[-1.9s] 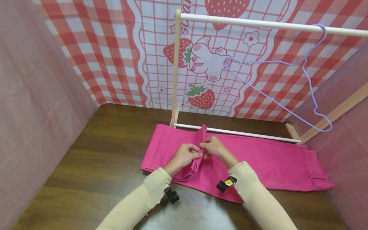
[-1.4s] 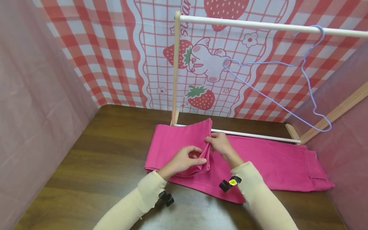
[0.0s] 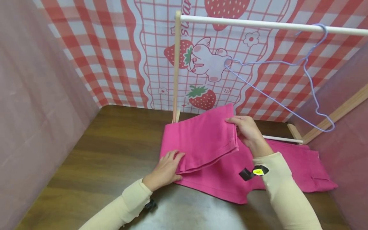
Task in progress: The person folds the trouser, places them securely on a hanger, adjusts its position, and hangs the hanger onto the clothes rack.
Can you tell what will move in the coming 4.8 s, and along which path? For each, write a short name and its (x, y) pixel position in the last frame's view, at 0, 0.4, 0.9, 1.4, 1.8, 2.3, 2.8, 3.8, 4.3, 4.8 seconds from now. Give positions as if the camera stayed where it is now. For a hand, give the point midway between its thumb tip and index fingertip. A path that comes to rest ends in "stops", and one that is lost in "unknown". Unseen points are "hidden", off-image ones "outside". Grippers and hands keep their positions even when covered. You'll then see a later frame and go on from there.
pink trousers: (233, 158) (238, 156) (241, 159) (243, 161) (244, 163) (244, 164) (239, 163) (220, 162) stops
left hand: (187, 164) (175, 159) (177, 158) (185, 165) (181, 165) (184, 163) (180, 155) (157, 154) (154, 161) (154, 165)
right hand: (228, 120) (240, 123) (256, 135) (266, 145) (267, 158) (265, 157) (257, 159) (241, 158) (240, 160) (240, 161)

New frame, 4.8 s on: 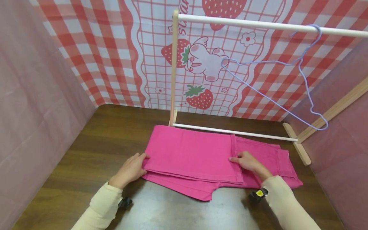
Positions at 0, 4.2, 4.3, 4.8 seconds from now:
pink trousers: (216, 161) (231, 161) (231, 161) (227, 160)
left hand: (152, 164) (177, 167) (177, 165) (175, 159)
right hand: (237, 160) (283, 170) (283, 169) (277, 165)

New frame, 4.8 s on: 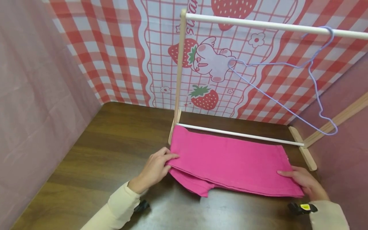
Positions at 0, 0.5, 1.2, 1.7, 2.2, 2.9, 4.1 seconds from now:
pink trousers: (231, 162) (219, 162) (220, 160) (218, 161) stops
left hand: (179, 160) (163, 167) (159, 172) (160, 172) (160, 172) (160, 173) (163, 157)
right hand: (282, 169) (273, 165) (275, 157) (273, 166) unknown

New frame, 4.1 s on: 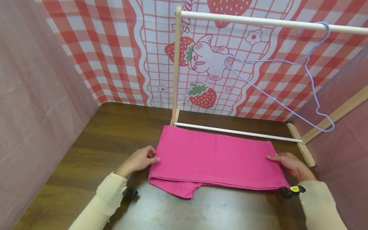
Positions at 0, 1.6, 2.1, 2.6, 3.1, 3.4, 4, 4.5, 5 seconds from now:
left hand: (161, 156) (168, 129) (168, 131) (168, 131) (167, 132) (166, 140) (177, 170) (172, 173) (169, 174)
right hand: (272, 156) (247, 133) (191, 143) (232, 146) (259, 150) (246, 151) (190, 173) (218, 176) (253, 176)

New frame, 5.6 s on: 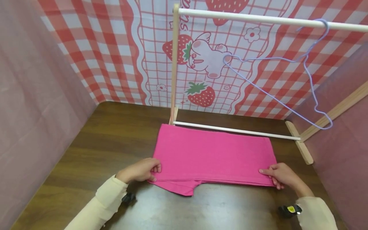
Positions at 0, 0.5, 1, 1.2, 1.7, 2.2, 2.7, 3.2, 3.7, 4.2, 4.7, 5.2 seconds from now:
left hand: (161, 176) (162, 175) (167, 174) (167, 174) (167, 173) (167, 172) (167, 173) (167, 173) (167, 173) (167, 171) (161, 158) (158, 147)
right hand: (268, 173) (243, 174) (176, 180) (188, 177) (248, 169) (238, 162) (194, 154) (235, 157) (259, 161) (265, 158) (269, 158) (270, 158)

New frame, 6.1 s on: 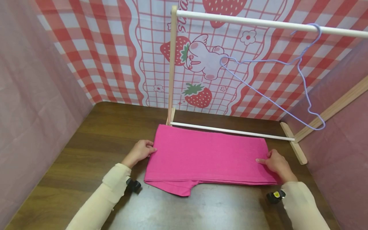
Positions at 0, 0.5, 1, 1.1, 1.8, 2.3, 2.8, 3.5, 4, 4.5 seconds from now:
right hand: (264, 158) (266, 156) (264, 150) (264, 148) (264, 133) (270, 122) (293, 97) (304, 82) (301, 81) (308, 75)

